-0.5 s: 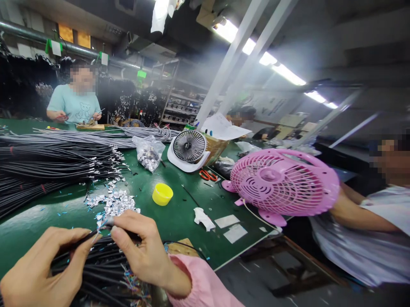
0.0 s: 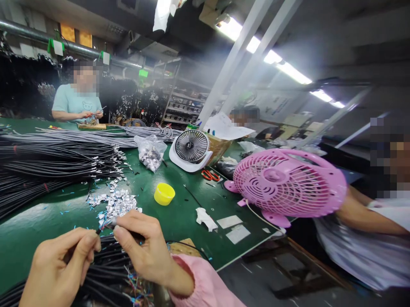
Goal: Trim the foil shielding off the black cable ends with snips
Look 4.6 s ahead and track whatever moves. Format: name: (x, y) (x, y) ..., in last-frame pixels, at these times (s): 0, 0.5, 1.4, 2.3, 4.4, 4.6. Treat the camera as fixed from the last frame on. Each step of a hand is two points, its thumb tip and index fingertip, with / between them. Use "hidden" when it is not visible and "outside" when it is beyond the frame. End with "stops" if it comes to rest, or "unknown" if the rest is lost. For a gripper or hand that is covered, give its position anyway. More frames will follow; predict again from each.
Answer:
dark metal snips: (133, 235) (138, 228) (136, 230) (162, 197) (134, 233) (133, 229)
black cable: (90, 237) (90, 244) (91, 243) (86, 247) hidden hidden
right hand: (114, 228)/(105, 231) (110, 230)/(120, 244) (110, 230)/(117, 242) (133, 189)/(136, 202) (113, 226)/(104, 230) (111, 221)/(107, 233)

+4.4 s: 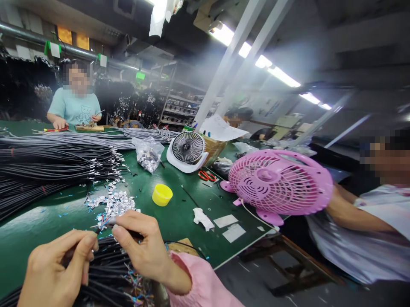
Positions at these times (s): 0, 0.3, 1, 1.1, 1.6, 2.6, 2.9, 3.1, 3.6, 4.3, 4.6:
dark metal snips: (133, 234) (132, 230) (132, 243) (139, 233) (135, 242) (134, 229) (136, 235) (133, 236) (131, 267) (137, 231) (137, 239)
black cable: (86, 239) (90, 234) (90, 245) (92, 251) (94, 252) (95, 237) (97, 240) (96, 241) (89, 245) (87, 247) (90, 245)
right hand: (112, 228)/(103, 232) (110, 223)/(106, 235) (111, 237)/(112, 247) (110, 240)/(116, 255) (107, 234)/(114, 245) (114, 226)/(106, 226) (116, 226)/(113, 237) (117, 227)/(111, 233) (113, 234)/(118, 254) (118, 219)/(115, 222) (118, 229)/(121, 246)

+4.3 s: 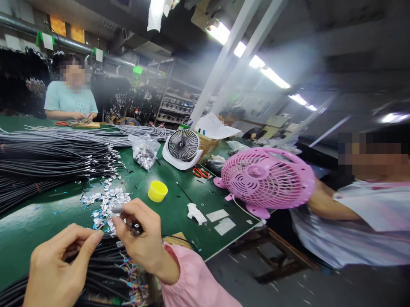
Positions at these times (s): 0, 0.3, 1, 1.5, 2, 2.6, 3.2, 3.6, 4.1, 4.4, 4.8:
dark metal snips: (133, 225) (133, 233) (135, 229) (129, 233) (132, 220) (125, 222) (127, 226) (129, 219) (126, 230) (115, 247) (154, 199)
black cable: (83, 242) (86, 240) (92, 236) (88, 240) (91, 230) (87, 235) (82, 227) (87, 232) (86, 235) stops
left hand: (102, 237)/(100, 246) (103, 235)/(100, 248) (98, 238)/(97, 249) (97, 236)/(97, 245) (96, 233)/(95, 242) (100, 229)/(99, 234) (94, 228)/(92, 231) (97, 230)/(99, 234) (98, 233)/(95, 242) (94, 231)/(93, 237) (99, 229)/(98, 237)
right hand: (114, 215)/(111, 217) (114, 224)/(118, 241) (112, 222)/(113, 236) (107, 234)/(111, 243) (106, 226)/(103, 231) (107, 220)/(102, 227) (107, 219)/(113, 239) (107, 212)/(108, 226) (106, 224)/(108, 240) (99, 238)/(103, 245) (135, 189)/(125, 197)

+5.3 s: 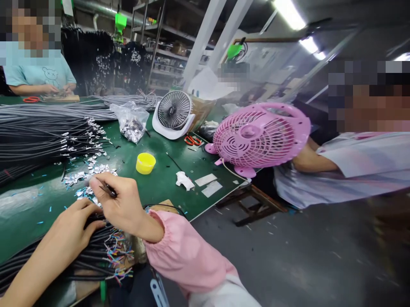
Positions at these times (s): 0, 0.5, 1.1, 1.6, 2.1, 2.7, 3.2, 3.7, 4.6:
dark metal snips: (108, 189) (109, 189) (114, 200) (114, 194) (111, 188) (116, 195) (110, 204) (98, 200) (104, 208)
black cable: (95, 217) (66, 211) (64, 216) (64, 217) (69, 218) (64, 222) (58, 222) (56, 214) (55, 217)
left hand: (99, 215)/(104, 217) (72, 210)/(76, 205) (76, 210)/(82, 217) (75, 213)/(79, 217) (73, 211)/(70, 240) (80, 217)/(79, 223) (76, 213)/(77, 227) (62, 210)/(65, 233) (66, 215)/(66, 215)
right hand: (90, 184)/(81, 190) (83, 188)/(89, 199) (82, 199)/(87, 204) (84, 194)/(87, 199) (80, 195)/(82, 202) (81, 199)/(81, 200) (78, 206)/(78, 215) (77, 205)/(74, 193) (75, 206)/(83, 224)

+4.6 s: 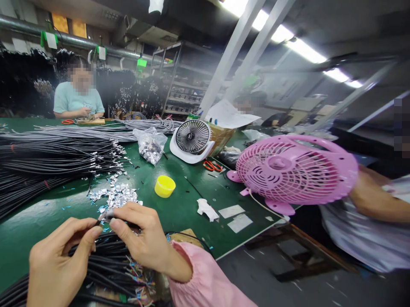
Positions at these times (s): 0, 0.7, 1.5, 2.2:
dark metal snips: (133, 227) (133, 223) (140, 244) (140, 200)
black cable: (90, 229) (94, 233) (101, 232) (106, 237)
left hand: (98, 227)/(98, 228) (104, 229)/(103, 236) (107, 226)/(100, 253) (118, 235)/(116, 243)
right hand: (109, 221)/(111, 240) (109, 221)/(105, 225) (111, 233)/(107, 234) (107, 203)/(121, 211)

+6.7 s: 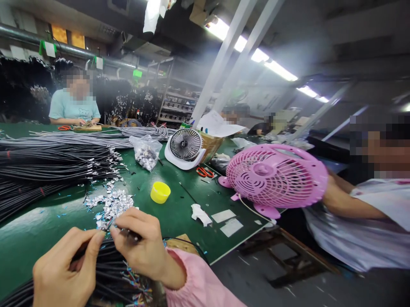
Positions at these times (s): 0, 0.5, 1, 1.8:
dark metal snips: (130, 235) (134, 227) (130, 253) (136, 224)
right hand: (111, 230)/(110, 235) (109, 232)/(115, 244) (115, 228)/(120, 239) (113, 220)/(122, 236)

